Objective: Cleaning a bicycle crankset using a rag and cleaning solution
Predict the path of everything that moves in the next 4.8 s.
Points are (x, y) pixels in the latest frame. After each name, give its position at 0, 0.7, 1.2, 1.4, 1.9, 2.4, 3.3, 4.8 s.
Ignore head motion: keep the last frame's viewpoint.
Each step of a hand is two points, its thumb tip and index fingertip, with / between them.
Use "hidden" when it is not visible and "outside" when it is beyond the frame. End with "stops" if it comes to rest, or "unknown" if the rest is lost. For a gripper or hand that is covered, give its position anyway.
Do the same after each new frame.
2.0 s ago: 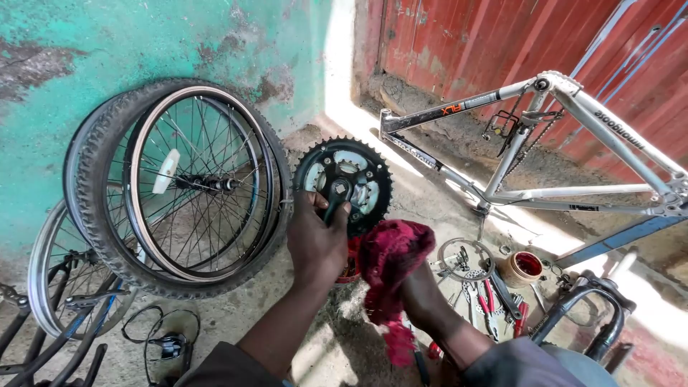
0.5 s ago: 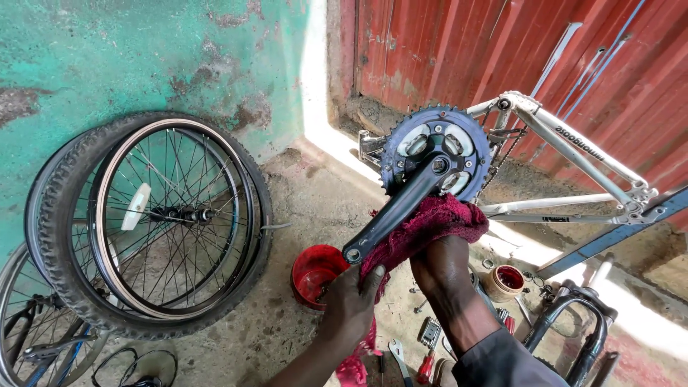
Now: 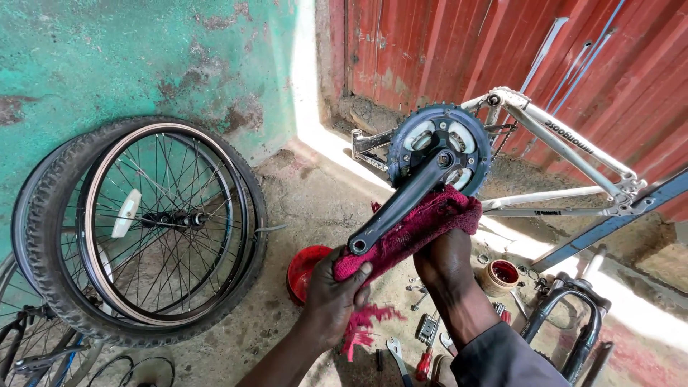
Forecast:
black and silver bicycle crankset: (439, 161) (423, 162) (370, 186) (341, 206) (300, 210) (344, 213) (322, 212) (309, 217)
crimson rag: (414, 231) (423, 224) (396, 245) (386, 244) (379, 265) (349, 245) (327, 251) (323, 258)
left hand: (369, 267)/(366, 251) (354, 280)/(350, 266) (351, 245)/(321, 221) (324, 237)/(325, 234) (240, 226)/(258, 216) (323, 235)/(342, 242) (298, 217)/(321, 250) (273, 215)/(304, 236)
right hand: (401, 196)/(398, 186) (400, 199)/(403, 185) (382, 218)/(391, 201) (368, 228)/(377, 210) (366, 226)/(378, 206) (329, 245)/(343, 226) (318, 255)/(314, 227) (341, 255)/(329, 226)

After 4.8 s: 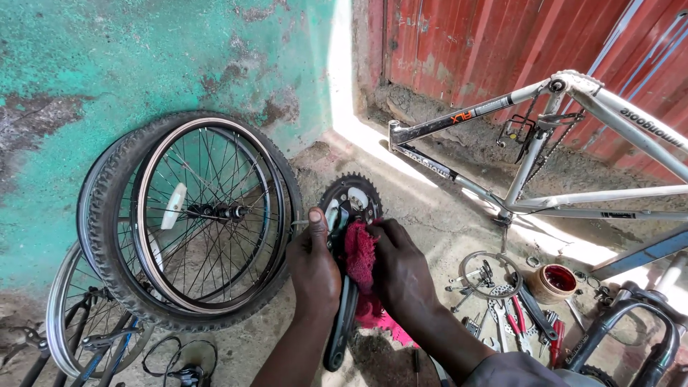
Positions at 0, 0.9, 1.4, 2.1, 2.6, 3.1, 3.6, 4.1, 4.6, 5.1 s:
black and silver bicycle crankset: (349, 218) (338, 220) (341, 218) (349, 227) (353, 228) (356, 231) (362, 230) (368, 231) (376, 226) (350, 258)
crimson rag: (362, 260) (389, 264) (415, 248) (385, 277) (399, 283) (397, 296) (388, 301) (383, 301) (383, 288) (382, 336)
left hand: (314, 216)/(344, 237) (297, 213)/(316, 249) (314, 220)/(327, 246) (317, 221)/(340, 241) (321, 219)/(343, 248) (325, 220)/(339, 259) (336, 224)/(346, 261) (352, 237)/(359, 243) (368, 244)/(364, 220) (338, 248)/(325, 269)
right hand: (381, 257)/(369, 227) (420, 256)/(417, 223) (427, 239)/(411, 236) (414, 244)/(413, 251) (392, 250)/(401, 227) (397, 244)/(389, 249) (385, 251)/(379, 256) (374, 264)/(369, 260) (398, 240)/(377, 238) (350, 285)/(349, 283)

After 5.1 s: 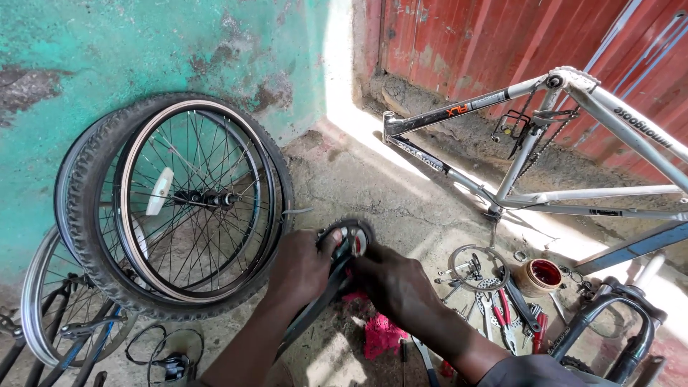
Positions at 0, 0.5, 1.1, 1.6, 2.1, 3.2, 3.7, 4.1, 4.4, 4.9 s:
black and silver bicycle crankset: (346, 247) (338, 240) (344, 215) (325, 216) (322, 208) (301, 198) (313, 205) (342, 217) (340, 220) (331, 213)
crimson rag: (378, 328) (355, 300) (353, 282) (363, 281) (344, 316) (338, 258) (358, 274) (388, 333) (374, 310) (341, 259)
left hand: (333, 237)/(319, 258) (323, 241)/(323, 248) (321, 227)/(331, 229) (286, 215)/(296, 222) (276, 213)/(294, 213) (230, 217)/(265, 180) (253, 203)/(278, 208) (282, 205)/(315, 203) (280, 210)/(321, 205) (270, 196)/(279, 203)
right hand: (347, 276)/(345, 273) (368, 256)/(344, 258) (356, 236)/(348, 235) (368, 241)/(357, 230) (341, 268)/(339, 271) (324, 288)/(328, 260) (359, 273)/(338, 251) (391, 243)/(385, 228) (349, 296)/(336, 259) (354, 302)/(318, 258)

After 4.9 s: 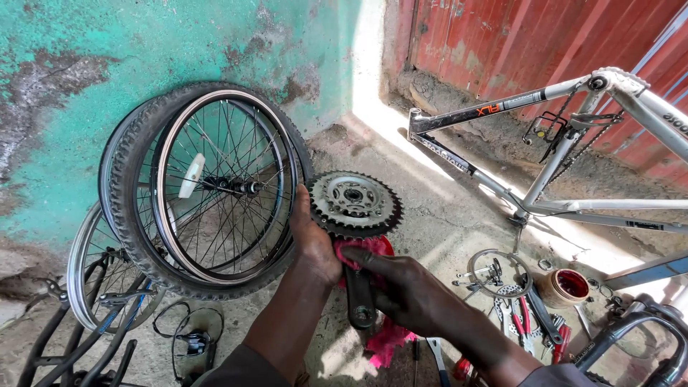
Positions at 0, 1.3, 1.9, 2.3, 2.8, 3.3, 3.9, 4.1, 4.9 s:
black and silver bicycle crankset: (354, 209) (338, 204) (336, 205) (336, 203) (339, 206) (336, 203) (340, 205) (344, 205) (353, 213)
crimson rag: (363, 254) (411, 272) (397, 272) (398, 283) (402, 282) (413, 279) (399, 273) (376, 273) (391, 325)
left hand: (296, 188)/(304, 196) (287, 182)/(292, 187) (283, 178)/(288, 182) (283, 172)/(288, 173) (283, 188)/(297, 182) (287, 172)/(291, 172) (287, 185)/(291, 184) (289, 188)/(299, 188) (302, 178)/(327, 202)
right hand: (374, 297)/(341, 251) (426, 226)/(423, 241) (397, 262)/(401, 253) (398, 255)/(403, 256) (410, 256)/(402, 247) (411, 231)/(418, 236) (389, 266)/(384, 245) (374, 303)/(363, 253) (377, 275)/(370, 249)

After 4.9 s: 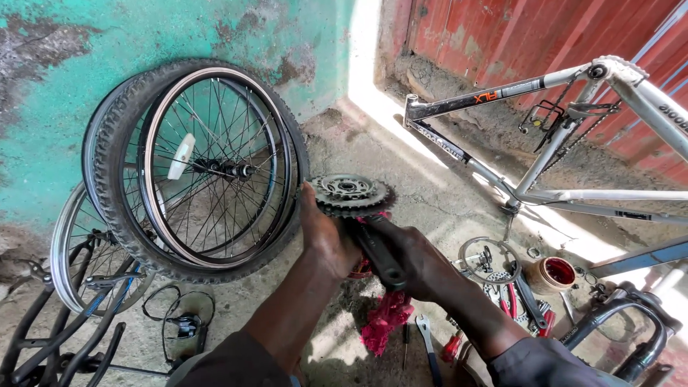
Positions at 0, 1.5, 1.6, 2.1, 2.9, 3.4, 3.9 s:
black and silver bicycle crankset: (351, 201) (352, 205) (350, 207) (347, 212) (348, 206) (347, 192) (347, 188)
crimson rag: (387, 314) (387, 301) (386, 301) (387, 315) (387, 309) (411, 268) (388, 269)
left hand: (299, 164)/(325, 189) (299, 173)/(338, 199) (295, 174)/(335, 200) (300, 176)/(334, 212) (306, 172)/(323, 199) (313, 177)/(318, 173) (304, 180)/(318, 170)
right hand: (374, 264)/(367, 238) (366, 266)/(365, 220) (368, 266)/(362, 227) (380, 262)/(364, 246) (369, 279)/(344, 244) (392, 256)/(378, 226) (408, 265)/(368, 245)

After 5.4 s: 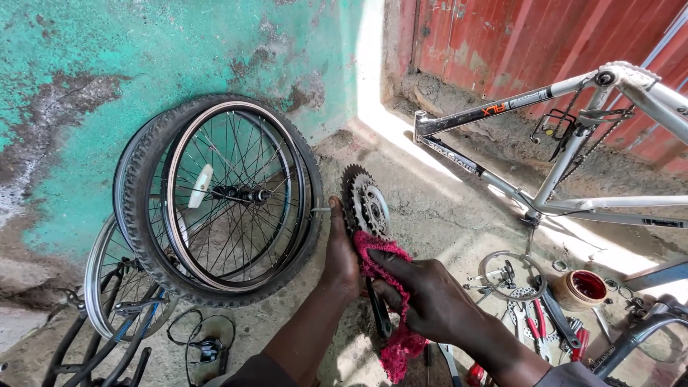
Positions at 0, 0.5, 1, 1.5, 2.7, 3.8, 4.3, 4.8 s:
black and silver bicycle crankset: (367, 210) (371, 202) (363, 217) (368, 233) (347, 227) (363, 231) (371, 232) (365, 226)
crimson rag: (389, 279) (395, 259) (389, 275) (397, 277) (394, 276) (394, 295) (405, 293) (396, 307)
left hand: (329, 206)/(355, 203) (375, 216)/(372, 195) (337, 210)/(361, 214) (354, 209)/(365, 223) (338, 209)/(347, 211) (342, 200)/(352, 221) (357, 196)/(359, 216) (349, 200)/(353, 217)
right hand: (376, 285)/(364, 257) (375, 262)/(376, 229) (368, 277)/(367, 261) (371, 271)/(372, 261) (366, 295)/(389, 283) (376, 270)/(383, 263) (388, 266)/(391, 265) (380, 271)/(381, 273)

